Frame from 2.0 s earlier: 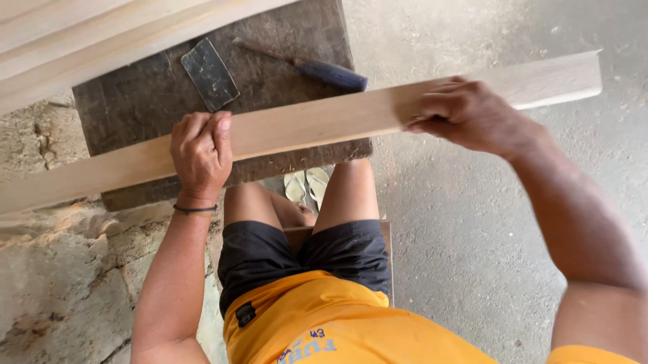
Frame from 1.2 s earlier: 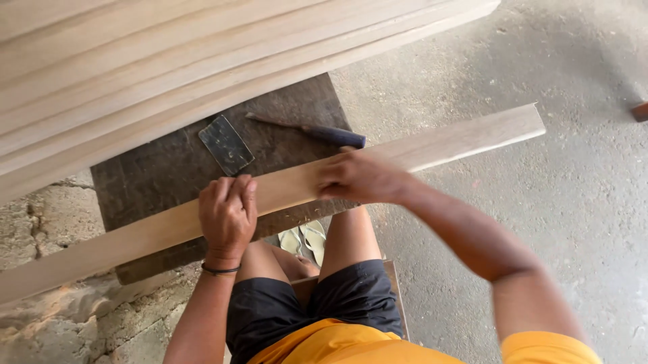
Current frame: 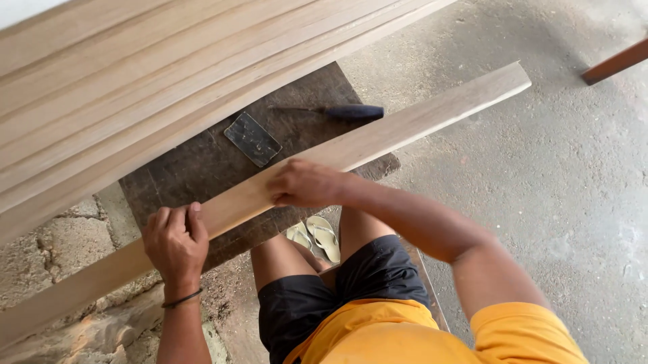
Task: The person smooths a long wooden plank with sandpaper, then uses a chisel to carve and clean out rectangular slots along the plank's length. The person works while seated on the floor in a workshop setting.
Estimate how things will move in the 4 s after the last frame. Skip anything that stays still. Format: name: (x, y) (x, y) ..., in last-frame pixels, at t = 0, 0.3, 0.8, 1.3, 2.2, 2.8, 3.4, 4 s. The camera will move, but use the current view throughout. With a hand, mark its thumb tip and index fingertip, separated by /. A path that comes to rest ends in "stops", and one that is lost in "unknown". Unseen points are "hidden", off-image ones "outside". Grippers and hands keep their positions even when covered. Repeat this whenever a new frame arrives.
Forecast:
long pale wooden plank: (255, 195) (274, 185) (265, 189) (258, 192) (200, 225) (162, 248) (137, 268) (141, 270)
reddish sandpaper piece: (277, 194) (339, 166) (313, 177) (300, 182) (219, 225) (217, 228) (158, 265) (38, 345)
left hand: (194, 205)/(192, 214) (190, 207)/(189, 220) (183, 206)/(183, 222) (184, 205)/(181, 223) (107, 243)/(114, 255) outside/(16, 315) outside outside
right hand: (274, 205)/(280, 200) (340, 177)/(346, 166) (316, 185)/(322, 178) (300, 192)/(308, 184) (215, 232)/(224, 226) (212, 236)/(223, 227) (155, 274)/(172, 263) (35, 356)/(34, 346)

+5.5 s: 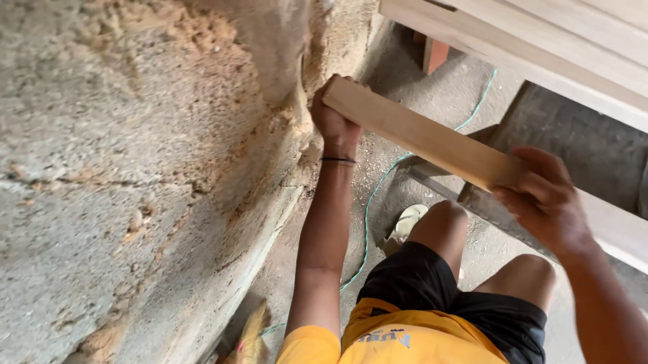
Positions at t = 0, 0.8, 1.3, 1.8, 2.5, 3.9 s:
long pale wooden plank: (491, 170) (543, 190) (550, 200) (585, 220) (564, 213) (498, 167)
reddish sandpaper piece: (508, 188) (480, 166) (626, 230) outside outside (387, 120)
left hand: (335, 81)/(350, 80) (349, 78)/(362, 79) (358, 84)/(369, 87) (367, 91)/(376, 96) (368, 90)/(375, 94) (330, 74)/(338, 71)
right hand: (500, 190)/(509, 193) (479, 175)/(479, 169) (614, 235)/(619, 229) outside outside (375, 121)/(382, 118)

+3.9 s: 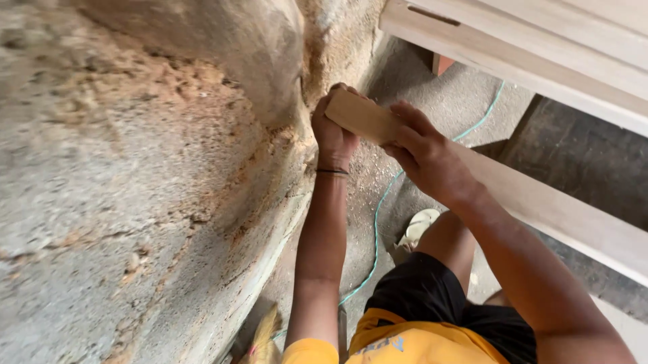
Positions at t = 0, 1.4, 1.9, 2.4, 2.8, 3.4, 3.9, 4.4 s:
long pale wooden plank: (511, 190) (599, 242) (592, 251) (612, 254) (569, 233) (537, 214) (593, 239) (570, 239)
reddish sandpaper piece: (393, 144) hidden hidden outside outside (616, 259) (554, 224) outside
left hand: (335, 94)/(343, 92) (375, 132)/(398, 109) (407, 116)/(390, 112) (391, 136)/(376, 111) (377, 125)/(366, 108) (371, 124)/(354, 104) (371, 120)/(361, 104) (383, 124)/(359, 106)

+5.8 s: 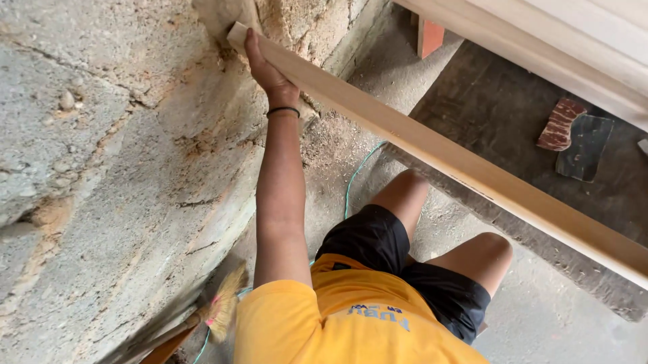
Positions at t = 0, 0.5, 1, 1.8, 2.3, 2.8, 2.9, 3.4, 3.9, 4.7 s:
long pale wooden plank: (446, 159) (442, 152) (418, 152) stops
blue-handled chisel: (643, 147) (605, 192) (572, 232) (423, 206) (436, 214) (441, 213) (438, 211) (439, 209) (429, 202) (481, 238)
left hand: (252, 34)/(267, 38) (240, 42)/(258, 39) (391, 158)/(370, 146) (396, 160)/(400, 156) (423, 169)/(422, 168) (424, 163)/(423, 166) (424, 163)/(423, 165) (421, 161)/(422, 164) (410, 153)/(409, 160) (463, 188)/(465, 190)

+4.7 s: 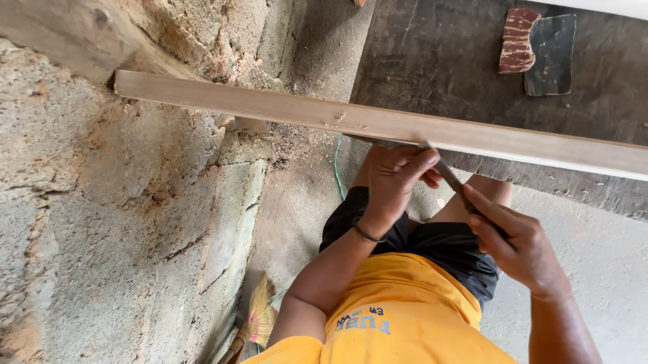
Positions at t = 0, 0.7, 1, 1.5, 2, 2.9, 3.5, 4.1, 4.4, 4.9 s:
blue-handled chisel: (470, 202) (480, 198) (481, 197) (443, 186) (395, 182) (382, 179) (383, 180) (299, 180) (275, 157) (263, 147)
left hand: (433, 156)/(436, 157) (443, 150)/(447, 158) (441, 148)/(446, 159) (397, 141)/(402, 150) (295, 131)/(324, 136) (340, 136)/(342, 139) (343, 136)/(346, 144) (310, 161)/(317, 155) (290, 150)/(290, 150) (282, 139)/(281, 143)
right hand: (472, 224)/(466, 187) (484, 218)/(475, 183) (485, 218)/(474, 181) (451, 206)/(439, 171) (403, 200)/(392, 173) (389, 197)/(379, 166) (389, 197)/(378, 169) (333, 199)/(326, 186) (311, 145)/(306, 147) (310, 134)/(305, 146)

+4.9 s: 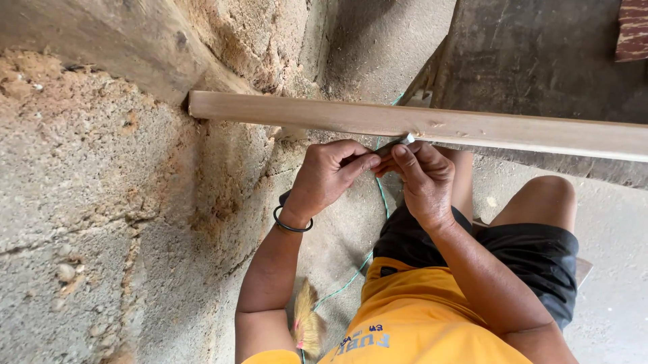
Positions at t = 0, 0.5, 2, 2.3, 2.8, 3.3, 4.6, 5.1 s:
blue-handled chisel: (349, 166) (351, 164) (347, 162) (350, 161) (354, 159) (378, 164) (365, 162) (369, 161)
left hand: (375, 157)/(373, 161) (378, 155)/(375, 159) (375, 152)/(372, 157) (376, 152)/(375, 159) (383, 153)/(379, 159) (410, 157)/(404, 162) (397, 152)/(391, 160) (401, 153)/(394, 161)
right hand: (398, 148)/(393, 161) (401, 146)/(394, 161) (396, 147)/(389, 161) (400, 146)/(392, 160) (405, 148)/(398, 162) (434, 152)/(427, 162) (415, 147)/(408, 161) (419, 148)/(414, 163)

